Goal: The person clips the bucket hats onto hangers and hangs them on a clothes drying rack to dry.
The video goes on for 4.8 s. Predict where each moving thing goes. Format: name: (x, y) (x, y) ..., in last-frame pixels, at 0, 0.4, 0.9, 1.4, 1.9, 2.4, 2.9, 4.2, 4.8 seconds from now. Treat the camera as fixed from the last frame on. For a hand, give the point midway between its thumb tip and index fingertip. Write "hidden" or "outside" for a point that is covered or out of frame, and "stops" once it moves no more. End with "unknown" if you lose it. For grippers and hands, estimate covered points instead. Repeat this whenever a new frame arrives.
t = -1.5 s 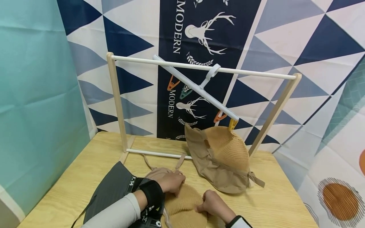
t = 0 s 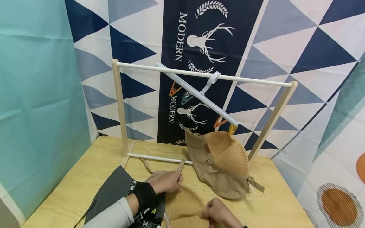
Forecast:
tan straw bucket hat with cloth brim: (182, 206) (184, 208) (188, 205) (190, 204) (192, 201) (193, 200) (193, 197) (196, 194) (198, 191)
left hand: (185, 187) (185, 183) (187, 178) (188, 177) (189, 173) (194, 167) (198, 163) (202, 160) (203, 155)
right hand: (210, 216) (214, 211) (214, 200) (213, 193) (211, 183) (209, 179) (211, 174) (213, 170) (217, 165)

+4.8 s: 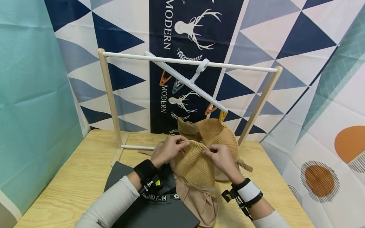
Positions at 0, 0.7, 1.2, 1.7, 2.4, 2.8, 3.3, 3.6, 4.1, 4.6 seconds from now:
tan straw bucket hat with cloth brim: (192, 177) (194, 172) (195, 168) (196, 164) (194, 158) (193, 157) (193, 154) stops
left hand: (196, 143) (197, 139) (200, 135) (201, 132) (201, 129) (201, 128) stops
right hand: (209, 152) (210, 147) (212, 144) (211, 140) (215, 132) (215, 125) (216, 118) (217, 115) (214, 111) (213, 108)

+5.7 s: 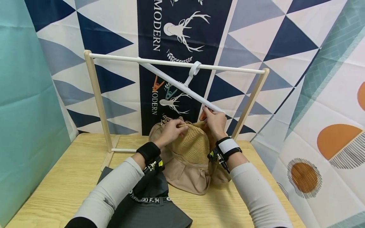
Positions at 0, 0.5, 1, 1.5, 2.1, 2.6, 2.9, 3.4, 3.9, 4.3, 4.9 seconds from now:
left hand: (194, 127) (198, 123) (198, 121) (198, 120) (199, 120) (198, 119) (196, 119) (193, 118) (192, 119) (190, 121) (187, 126)
right hand: (210, 113) (207, 114) (206, 115) (204, 117) (204, 117) (205, 116) (205, 117) (205, 117) (205, 119) (204, 122) (200, 128)

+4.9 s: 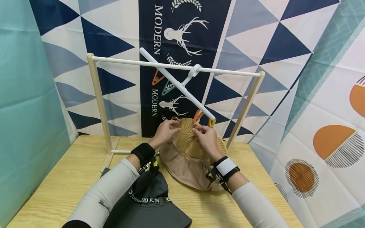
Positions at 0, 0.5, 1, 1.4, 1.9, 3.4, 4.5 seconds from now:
left hand: (186, 127) (183, 133) (174, 138) (172, 141) (166, 145) (152, 170) (150, 181)
right hand: (199, 129) (196, 134) (192, 141) (187, 146) (180, 153) (167, 182) (168, 190)

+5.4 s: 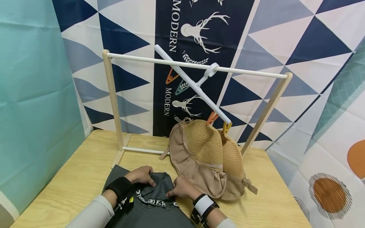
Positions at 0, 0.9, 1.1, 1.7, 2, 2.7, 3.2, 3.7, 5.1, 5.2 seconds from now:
dark gray bucket hat with lettered band: (148, 201) (149, 200) (149, 200) (149, 201) (149, 201) (148, 200) (148, 201) (150, 200) (150, 191) (150, 190)
left hand: (159, 182) (160, 181) (159, 182) (159, 181) (159, 182) (158, 182) (160, 180) (163, 174) (163, 161) (164, 160)
right hand: (177, 193) (178, 193) (177, 193) (177, 193) (177, 194) (176, 193) (177, 192) (179, 190) (179, 181) (179, 180)

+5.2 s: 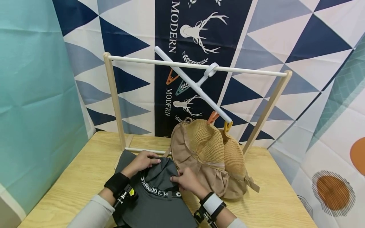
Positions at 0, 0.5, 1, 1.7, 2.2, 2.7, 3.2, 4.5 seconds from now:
dark gray bucket hat with lettered band: (153, 190) (155, 186) (156, 181) (157, 175) (159, 171) (159, 164) (160, 160) (162, 149)
left hand: (166, 160) (167, 155) (168, 150) (168, 142) (169, 138) (167, 132) (167, 128) (168, 119)
right hand: (181, 180) (181, 176) (183, 173) (184, 164) (185, 160) (181, 152) (177, 142) (179, 129)

